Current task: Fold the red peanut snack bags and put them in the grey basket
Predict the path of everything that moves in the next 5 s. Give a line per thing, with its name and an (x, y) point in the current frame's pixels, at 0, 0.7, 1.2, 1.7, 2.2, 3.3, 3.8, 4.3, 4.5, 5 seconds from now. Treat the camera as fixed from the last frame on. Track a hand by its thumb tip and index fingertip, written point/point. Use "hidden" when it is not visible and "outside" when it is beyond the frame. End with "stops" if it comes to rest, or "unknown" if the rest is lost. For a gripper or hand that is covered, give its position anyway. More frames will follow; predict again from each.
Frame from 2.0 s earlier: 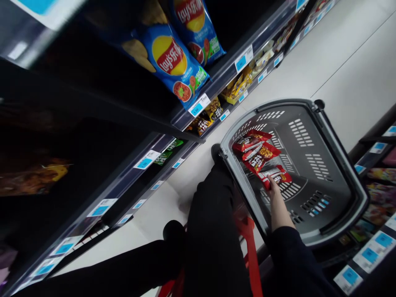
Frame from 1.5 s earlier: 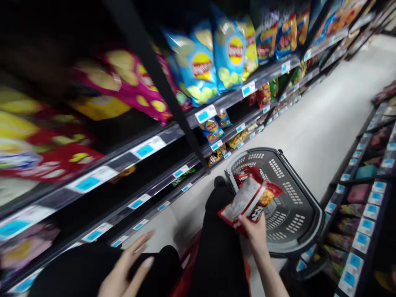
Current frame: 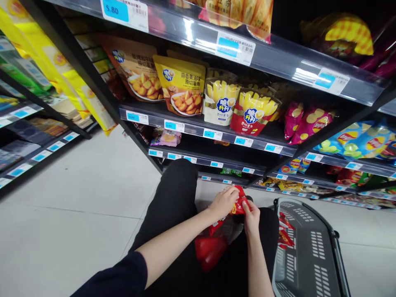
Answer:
red peanut snack bag: (238, 203) (261, 229) (267, 240) (265, 237) (265, 243) (266, 243) (267, 242) (270, 249) (275, 255) (281, 251)
left hand: (236, 196)/(238, 196) (253, 226)/(257, 220) (270, 233)/(269, 235) (264, 228)/(265, 228) (264, 234)/(266, 230) (254, 224)/(251, 228) (244, 223)/(248, 226) (258, 234)/(251, 238) (260, 232)/(248, 237) (257, 223)/(260, 222)
right hand: (243, 202)/(240, 202) (270, 225)/(267, 230) (285, 249)/(280, 250) (286, 249)/(284, 249) (289, 252)/(288, 251) (288, 249)/(287, 249) (287, 245)/(287, 247) (297, 257)/(294, 262) (306, 265)/(304, 271) (311, 274)/(309, 265)

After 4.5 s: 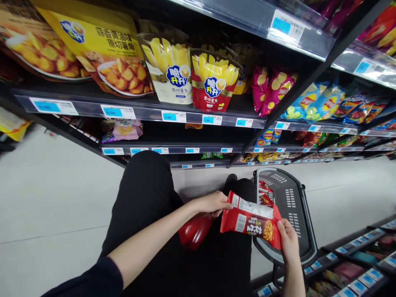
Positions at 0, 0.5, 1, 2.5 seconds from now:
red peanut snack bag: (252, 220) (256, 216) (259, 212) (241, 212)
left hand: (236, 206)/(226, 213) (232, 199)/(236, 196) (229, 191)/(230, 196) (224, 177)/(223, 181)
right hand: (277, 220)/(277, 225) (281, 226)/(280, 219) (282, 225)/(281, 222) (254, 238)/(259, 254)

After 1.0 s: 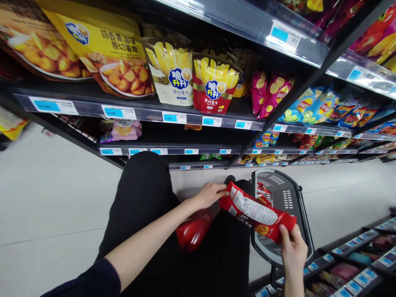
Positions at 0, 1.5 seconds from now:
red peanut snack bag: (257, 212) (240, 212)
left hand: (229, 192)/(229, 196) (224, 177)/(223, 182)
right hand: (280, 225)/(279, 222) (253, 238)/(258, 253)

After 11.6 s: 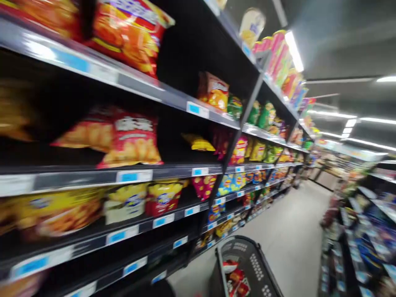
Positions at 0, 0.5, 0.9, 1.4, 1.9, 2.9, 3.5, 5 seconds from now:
red peanut snack bag: hidden hidden outside outside (198, 261) (216, 288) (210, 276) (203, 292)
grey plastic shopping basket: (245, 272) (245, 272) (245, 272) (245, 272) outside outside stops

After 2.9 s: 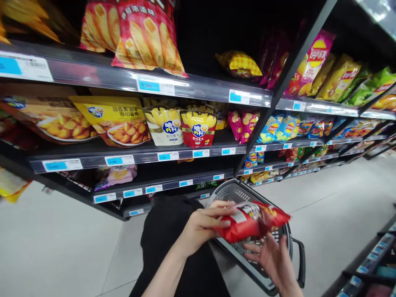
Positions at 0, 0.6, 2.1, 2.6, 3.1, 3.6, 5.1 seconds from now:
red peanut snack bag: (251, 221) (243, 208) (234, 218) (225, 218) (219, 220) (215, 229) outside
left hand: (225, 229)/(228, 225) (213, 232)/(217, 205) (221, 238)/(215, 191) (216, 210)/(223, 216) (216, 211)/(225, 210) (212, 207)/(222, 208) outside
right hand: (278, 235)/(255, 226) (271, 199)/(263, 183) (245, 229)/(252, 209) (228, 226)/(230, 208) (222, 214)/(225, 224) (224, 213)/(227, 221) (149, 292)/outside

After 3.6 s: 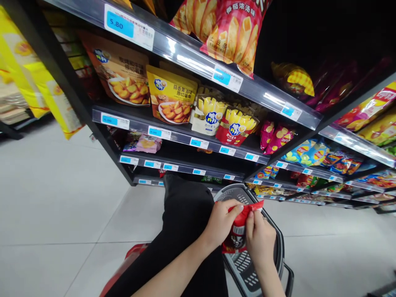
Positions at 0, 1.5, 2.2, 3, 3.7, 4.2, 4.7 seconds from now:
red peanut snack bag: (240, 226) (184, 274) (205, 290) (193, 283) (189, 275) (191, 277) (181, 287)
left hand: (243, 205)/(250, 210) (166, 257)/(154, 271) (178, 277)/(173, 277) (162, 250)/(150, 265) (160, 248)/(146, 266) (158, 245)/(146, 262) outside/(219, 289)
right hand: (251, 214)/(249, 223) (185, 260)/(183, 268) (197, 253)/(199, 272) (224, 270)/(212, 271) (224, 271)/(218, 273) (229, 274)/(223, 280) (222, 291)/(223, 288)

